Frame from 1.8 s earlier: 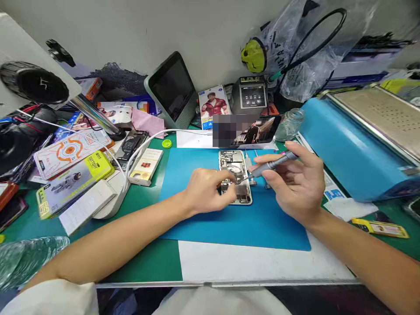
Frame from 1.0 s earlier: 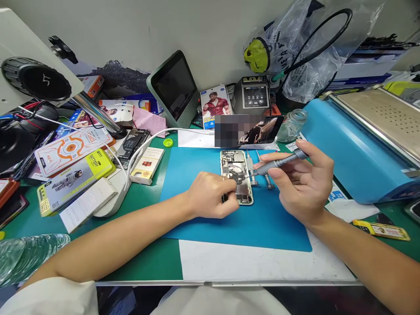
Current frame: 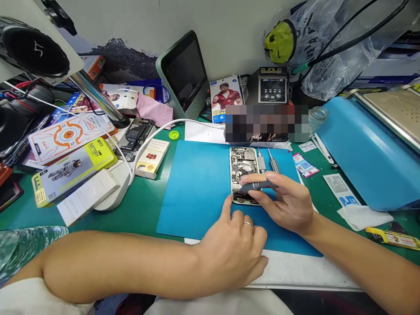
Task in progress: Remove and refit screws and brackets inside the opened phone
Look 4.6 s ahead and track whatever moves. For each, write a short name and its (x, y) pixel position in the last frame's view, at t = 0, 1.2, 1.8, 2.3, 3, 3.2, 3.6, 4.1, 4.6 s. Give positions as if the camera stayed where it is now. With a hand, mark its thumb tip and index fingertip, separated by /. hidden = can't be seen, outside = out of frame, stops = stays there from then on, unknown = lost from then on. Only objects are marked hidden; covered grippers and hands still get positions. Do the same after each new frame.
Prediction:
gray precision screwdriver: (257, 186) (249, 187) (246, 188) (246, 187) (244, 189) (249, 189) (254, 185) stops
right hand: (250, 192)/(269, 175) (245, 193)/(260, 176) (250, 194)/(249, 178) (260, 194)/(247, 176) (247, 193)/(246, 182) (251, 194)/(261, 180) (252, 190)/(259, 174) (252, 189)/(260, 171) (251, 188)/(258, 170)

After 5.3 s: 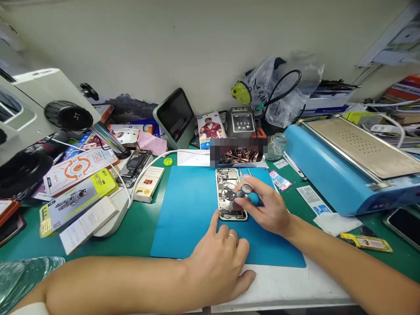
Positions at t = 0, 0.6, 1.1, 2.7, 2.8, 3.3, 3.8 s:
left hand: (255, 273)/(235, 254) (241, 234)/(231, 225) (219, 204)/(213, 196) stops
right hand: (237, 199)/(244, 175) (240, 198)/(237, 182) (238, 205)/(234, 191) (235, 202)/(231, 189) (234, 200)/(231, 186) (234, 198)/(232, 187) (238, 199)/(234, 185)

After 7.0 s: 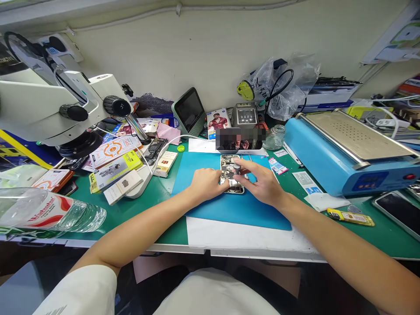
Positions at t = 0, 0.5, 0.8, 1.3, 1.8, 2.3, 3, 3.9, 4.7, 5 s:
right hand: (235, 176)/(231, 162) (234, 176)/(230, 162) (235, 175)/(231, 162) (235, 175)/(231, 162) (237, 175)/(234, 163) (236, 177)/(235, 166) (233, 177)/(236, 160) (227, 181)/(224, 166) stops

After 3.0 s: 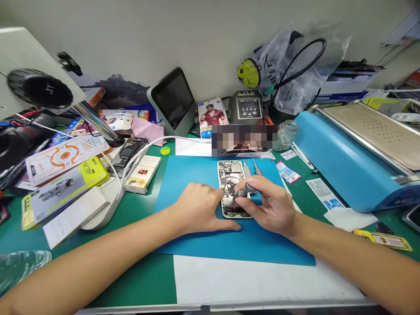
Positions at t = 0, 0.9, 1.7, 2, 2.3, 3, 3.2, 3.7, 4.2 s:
gray precision screwdriver: (244, 192) (232, 198) (234, 197) (233, 198) (233, 195) (233, 197) (234, 195) (234, 196) (233, 207)
left hand: (241, 227)/(214, 205) (238, 215)/(219, 205) (237, 217)/(222, 204) (237, 217)/(221, 204) (239, 218)/(217, 210) (239, 216)/(218, 208) stops
right hand: (237, 198)/(246, 179) (229, 203)/(227, 189) (230, 203)/(230, 188) (229, 205)/(233, 188) (227, 202)/(231, 185) (229, 202)/(231, 185) (230, 200)/(231, 184) (230, 200)/(231, 187) (231, 209)/(227, 201)

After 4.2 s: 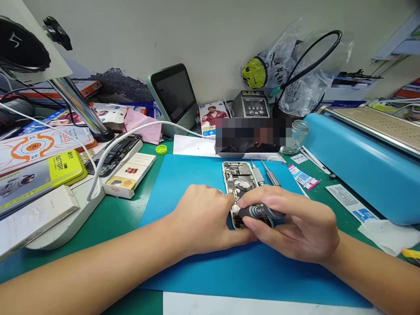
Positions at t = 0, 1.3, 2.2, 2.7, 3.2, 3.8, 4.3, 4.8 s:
gray precision screwdriver: (258, 212) (254, 195) (252, 195) (258, 195) (265, 192) (286, 190) (293, 180) (278, 183)
left hand: (257, 228)/(225, 219) (256, 228)/(225, 218) (256, 227)/(227, 216) (256, 226)/(227, 215) (258, 231)/(224, 217) (246, 204)/(241, 206) (226, 181)/(215, 188) (209, 177)/(200, 186)
right hand: (249, 217)/(258, 199) (252, 205)/(256, 178) (247, 206)/(258, 173) (249, 204)/(261, 173) (253, 199)/(273, 166) (269, 199)/(312, 164) (276, 188)/(320, 155) (261, 193)/(281, 163)

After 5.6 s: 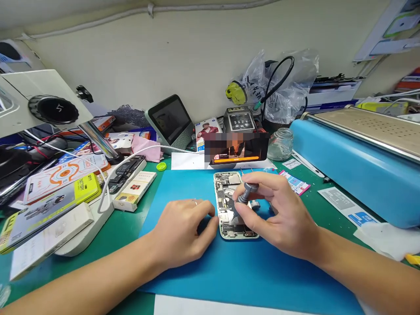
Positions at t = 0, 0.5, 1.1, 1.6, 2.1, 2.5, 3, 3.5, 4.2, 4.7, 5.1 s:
gray precision screwdriver: (244, 197) (243, 192) (237, 195) (236, 195) (239, 196) (243, 186) (243, 187) (270, 167) (266, 160) (257, 180) (256, 182)
left hand: (215, 218)/(212, 224) (214, 222)/(216, 229) (213, 224)/(217, 224) (220, 226)/(227, 219) (218, 220)/(221, 221) (201, 206)/(201, 209) (199, 211)/(200, 212) (196, 205)/(199, 204) (209, 216)/(213, 219) (221, 242)/(237, 218) (230, 250)/(232, 222)
right hand: (238, 204)/(241, 182) (237, 200)/(239, 175) (231, 201)/(233, 177) (230, 204)/(236, 179) (235, 205)/(242, 178) (237, 189)/(243, 167) (237, 187)/(240, 164) (261, 166)/(252, 153) (258, 160)/(245, 142) (251, 178)/(232, 172) (251, 177)/(234, 174)

